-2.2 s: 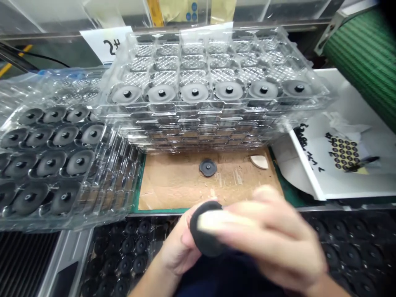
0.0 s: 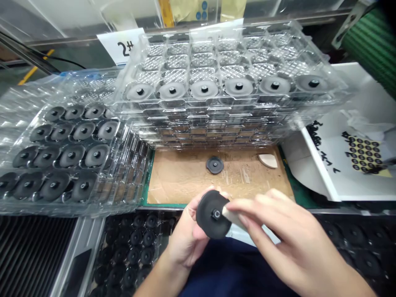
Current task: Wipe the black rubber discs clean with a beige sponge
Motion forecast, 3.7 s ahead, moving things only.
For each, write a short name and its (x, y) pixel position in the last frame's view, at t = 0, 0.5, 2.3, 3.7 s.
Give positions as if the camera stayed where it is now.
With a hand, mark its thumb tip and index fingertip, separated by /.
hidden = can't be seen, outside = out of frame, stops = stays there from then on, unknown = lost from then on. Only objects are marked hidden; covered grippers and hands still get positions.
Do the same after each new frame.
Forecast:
black rubber disc: (214, 214) (221, 233) hidden (229, 235)
beige wedge sponge: (233, 215) (199, 221) hidden (254, 177)
left hand: (201, 234)/(211, 192) (212, 226)/(229, 204) unknown
right hand: (244, 219)/(226, 211) (224, 220)/(203, 226) (231, 211)/(216, 214) (242, 238)/(234, 225)

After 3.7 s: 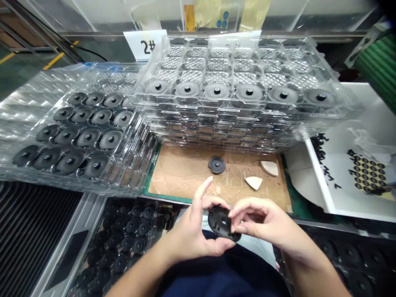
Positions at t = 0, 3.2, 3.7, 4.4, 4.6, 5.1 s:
black rubber disc: (224, 224) (260, 221) (251, 220) (342, 222) (331, 221) hidden
black rubber disc: (217, 165) (217, 165) (217, 165) (220, 163) (219, 163) (253, 203)
right hand: (235, 228)/(229, 216) (238, 225)/(251, 197) (249, 250)/(255, 191) (331, 217)/(358, 223) (319, 212)/(346, 217) (268, 194)/(248, 196)

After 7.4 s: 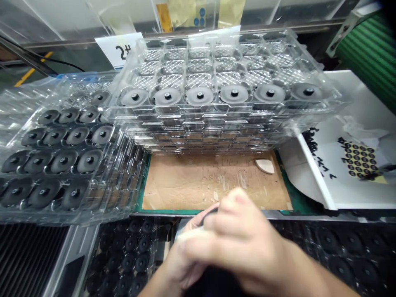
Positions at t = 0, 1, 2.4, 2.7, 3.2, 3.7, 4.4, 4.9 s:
black rubber disc: (210, 218) (208, 207) (201, 194) (207, 196) (208, 205) (204, 201) (211, 205) (217, 221)
beige wedge sponge: (184, 239) (209, 220) (236, 191) (238, 195) (232, 233) (217, 210) (214, 211) (239, 226)
left hand: (214, 231)/(225, 210) (207, 212)/(208, 191) (191, 199)/(198, 182) (199, 205)/(204, 183) (204, 218)/(204, 185) (202, 211)/(202, 183) (208, 212)/(211, 188) (209, 238)/(213, 197)
right hand: (217, 224)/(199, 223) (213, 217)/(198, 212) (234, 189)/(229, 187) (235, 199)/(228, 191) (232, 223)/(221, 217) (231, 216)/(217, 213) (232, 215)/(218, 203) (237, 224)/(224, 221)

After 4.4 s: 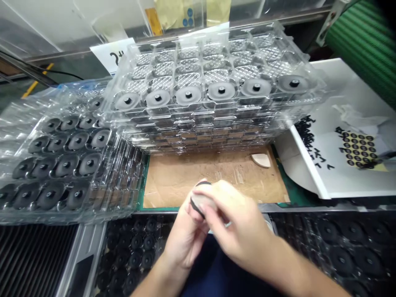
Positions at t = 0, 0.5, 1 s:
black rubber disc: (201, 198) (204, 212) hidden
beige wedge sponge: (202, 203) (227, 216) hidden
left hand: (197, 204)/(203, 182) (195, 227)/(203, 190) unknown
right hand: (218, 205)/(204, 195) (224, 214)/(211, 212) (207, 213)/(190, 213)

